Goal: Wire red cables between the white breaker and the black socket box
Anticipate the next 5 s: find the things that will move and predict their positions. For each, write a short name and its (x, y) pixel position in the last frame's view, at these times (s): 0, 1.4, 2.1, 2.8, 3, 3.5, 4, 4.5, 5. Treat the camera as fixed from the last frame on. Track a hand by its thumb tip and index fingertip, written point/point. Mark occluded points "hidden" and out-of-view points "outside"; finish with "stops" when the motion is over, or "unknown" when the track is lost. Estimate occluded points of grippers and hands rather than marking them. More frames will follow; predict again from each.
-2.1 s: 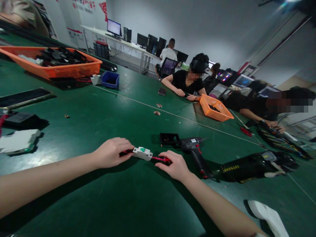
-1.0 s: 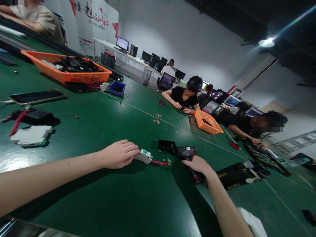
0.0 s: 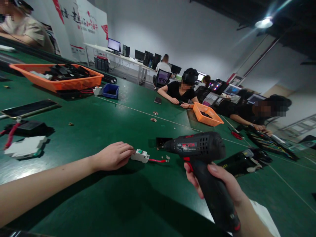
black and red cordless drill: (201, 161) (198, 165) (191, 146) (191, 149) stops
left hand: (128, 157)/(135, 154) (128, 156)/(135, 155) (151, 163)/(153, 160) (150, 162)/(151, 160) (150, 163)/(152, 160) (150, 162)/(151, 160) (148, 160)/(151, 158) stops
right hand: (207, 164)/(187, 166) (200, 167)/(183, 174) (187, 152)/(193, 150) (187, 152)/(194, 154) (187, 151)/(192, 152) (164, 163)/(161, 162) (163, 165)/(161, 163) (167, 157)/(159, 149) (166, 157)/(165, 154)

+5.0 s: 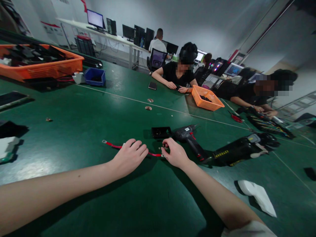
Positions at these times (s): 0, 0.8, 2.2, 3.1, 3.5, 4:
white breaker with red cables: (133, 149) (129, 144) (123, 137) (126, 139) (127, 140) (128, 142)
black socket box: (161, 133) (162, 132) (165, 141) (166, 143) (164, 145) (164, 148)
left hand: (142, 153)/(146, 150) (139, 149)/(141, 147) (132, 139)/(135, 137) (134, 142)/(140, 139) (135, 142)/(141, 140) (137, 145)/(143, 143)
right hand: (162, 148)/(162, 145) (169, 146)/(168, 133) (167, 148)/(169, 148) (168, 152)/(172, 151) (167, 154)/(171, 153) (166, 157)/(169, 156)

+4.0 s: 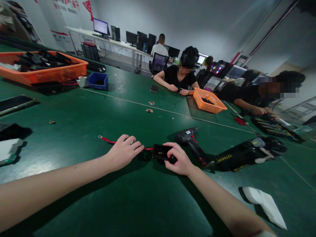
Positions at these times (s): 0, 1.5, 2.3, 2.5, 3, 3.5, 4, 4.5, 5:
left hand: (136, 148)/(143, 147) (136, 149)/(146, 146) (136, 149)/(146, 147) (136, 149)/(146, 146) (138, 154)/(148, 151) (138, 154)/(149, 151) (140, 153)/(146, 150) stops
right hand: (166, 161)/(169, 159) (177, 159)/(178, 158) (178, 148)/(178, 147) (178, 144)/(177, 143) (172, 160)/(169, 158) (172, 161)/(169, 160) (172, 161)/(168, 159) (172, 162)/(169, 159) (169, 157)/(166, 155)

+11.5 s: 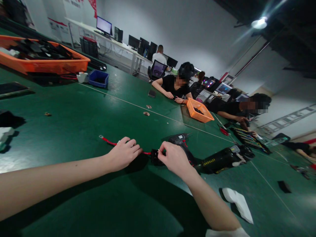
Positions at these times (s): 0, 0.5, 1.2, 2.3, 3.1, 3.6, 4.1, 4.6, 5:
right hand: (161, 152)/(162, 154) (163, 151)/(164, 152) (161, 151)/(158, 151) (158, 153)/(156, 152) (156, 156)/(156, 155) (156, 156)/(156, 155) (158, 154)/(158, 154) (158, 153)/(158, 152) (157, 152)/(154, 151)

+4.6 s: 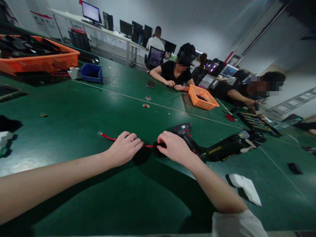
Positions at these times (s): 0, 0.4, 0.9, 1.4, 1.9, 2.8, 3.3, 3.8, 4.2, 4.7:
black and red cordless drill: (187, 136) (187, 136) (187, 135) (185, 135) (208, 131) (207, 144) (205, 146) (204, 146) (204, 149) (205, 149)
right hand: (159, 145)/(159, 144) (158, 144)/(156, 143) (181, 138)/(183, 135) (182, 139)/(187, 137) (202, 129)/(193, 132) (207, 143)/(193, 145) (207, 144)/(189, 146) (206, 146)/(188, 147) (206, 149)/(191, 153) (206, 150)/(192, 154)

